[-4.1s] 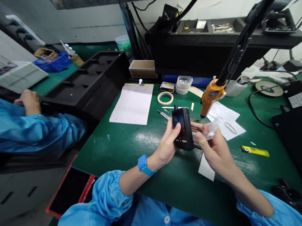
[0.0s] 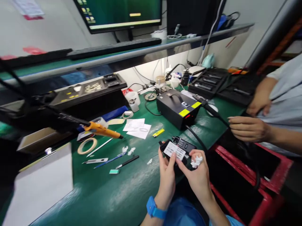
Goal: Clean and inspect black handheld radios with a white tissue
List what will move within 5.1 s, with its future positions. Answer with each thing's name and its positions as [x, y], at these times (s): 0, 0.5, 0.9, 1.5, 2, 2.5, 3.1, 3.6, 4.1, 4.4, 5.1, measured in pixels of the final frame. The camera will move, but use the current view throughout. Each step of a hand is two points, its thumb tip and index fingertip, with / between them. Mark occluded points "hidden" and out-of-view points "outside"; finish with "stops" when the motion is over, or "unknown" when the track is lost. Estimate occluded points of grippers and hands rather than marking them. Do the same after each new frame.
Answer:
black handheld radio: [176, 154] [217, 133] hidden hidden hidden hidden hidden hidden hidden hidden hidden
black handheld radio: [184, 144] [184, 144] [184, 144] [184, 144] [184, 144] [184, 144] [184, 144] [184, 144] [185, 145] [139, 156] [106, 168]
white tissue: [197, 162] [241, 186] [229, 180] [165, 172] [140, 173] [136, 171] [139, 175] [177, 155] [195, 145] [150, 154] [122, 158]
white rectangular label: [175, 151] [222, 135] hidden hidden hidden hidden hidden hidden hidden hidden hidden
left hand: [177, 150]/[163, 143] [234, 134]/[213, 133] unknown
right hand: [178, 154]/[188, 159] [249, 176]/[236, 188] [229, 171]/[224, 179] [164, 164]/[167, 169] [142, 171]/[145, 169] [139, 170]/[138, 170] [136, 172]/[138, 170] [175, 155]/[181, 166] [180, 154]/[192, 148] [137, 162]/[147, 161] [103, 186]/[125, 170]

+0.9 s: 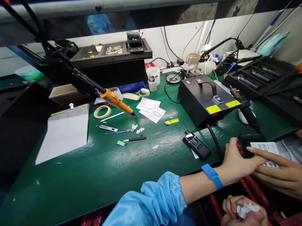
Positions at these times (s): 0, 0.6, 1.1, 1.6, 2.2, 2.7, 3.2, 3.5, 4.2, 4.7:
black handheld radio: [197, 145] [197, 145] [197, 145] [197, 145] [197, 145] [197, 145] [199, 147] [148, 140] [115, 139] [112, 136]
white tissue: [247, 210] [172, 168] [145, 157] [142, 153] [144, 159] [189, 156] [216, 153] [161, 144] [131, 136] [125, 135]
right hand: [256, 204]/[238, 203] [174, 161]/[173, 164] [147, 156]/[150, 154] [145, 153]/[144, 153] [142, 156]/[144, 153] [189, 156]/[190, 167] [194, 156]/[208, 153] [146, 148]/[155, 148] [110, 155]/[132, 148] [108, 150]/[126, 145]

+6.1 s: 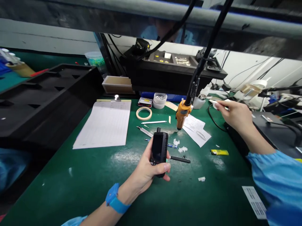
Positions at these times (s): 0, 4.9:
black handheld radio: [159, 153] [162, 147]
white tissue: [217, 104] [184, 166]
left hand: [173, 165]/[161, 136] [174, 177]/[160, 127]
right hand: [214, 105]/[214, 107] [184, 175]/[179, 164]

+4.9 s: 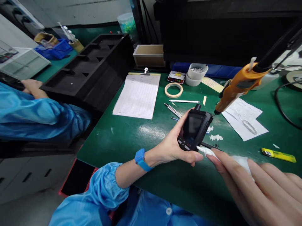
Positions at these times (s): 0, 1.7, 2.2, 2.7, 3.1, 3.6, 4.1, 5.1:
black handheld radio: [194, 130] [197, 134] [202, 143] [203, 145] [199, 140] [198, 142] [199, 138] [197, 144]
white tissue: [224, 159] [217, 152] [217, 159] [215, 158] [216, 152] [211, 155] [220, 152] [210, 155]
left hand: [209, 166]/[194, 108] [215, 161]/[196, 118] [208, 179]/[205, 125] [205, 181]/[204, 129] [213, 154]/[198, 125] [218, 150]/[201, 126] [214, 167]/[205, 125] [215, 164]/[200, 129]
right hand: [222, 168]/[216, 154] [218, 161]/[209, 151] [226, 160]/[219, 164] [221, 160]/[226, 170] [229, 156]/[226, 165] [221, 162]/[216, 167] [230, 163]/[227, 164] [199, 152]/[214, 162]

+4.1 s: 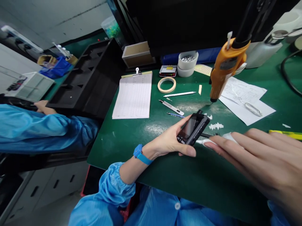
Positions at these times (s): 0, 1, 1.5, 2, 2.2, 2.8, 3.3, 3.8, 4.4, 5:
black handheld radio: [193, 129] [193, 135] [192, 135] [190, 135] [196, 131] [193, 133] [178, 121] [174, 123] [178, 123] [178, 123]
white tissue: [215, 140] [207, 144] [206, 146] [204, 147] [218, 136] [210, 138] [200, 134] [196, 133] [205, 129] [204, 133]
left hand: [205, 156]/[200, 115] [211, 153]/[198, 119] unknown
right hand: [222, 150]/[224, 151] [195, 143]/[212, 151] [190, 142]/[213, 147] [197, 140]/[216, 149] [216, 144]/[214, 148] [204, 137]/[206, 141] [199, 132]/[198, 136] [197, 131]/[197, 133] [203, 127]/[206, 135] [201, 129]/[206, 138]

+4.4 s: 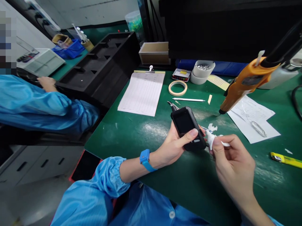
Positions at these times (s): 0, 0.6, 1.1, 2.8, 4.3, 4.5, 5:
black handheld radio: [188, 129] [187, 129] [187, 129] [204, 148] [190, 130] [187, 129] [190, 132]
white tissue: [213, 139] [211, 143] [217, 142] [218, 165] [212, 152] [210, 152] [225, 147]
left hand: [206, 128]/[192, 121] [204, 129]/[189, 119] [206, 128]/[190, 119] [203, 173]/[211, 130] [216, 159]/[196, 127] [215, 156]/[192, 123] [203, 145]/[195, 119]
right hand: [212, 137]/[212, 146] [210, 139]/[212, 148] [215, 138]/[220, 148] [216, 164]/[221, 169] [211, 148]/[209, 156] [211, 149]/[206, 161] [234, 143]/[223, 158]

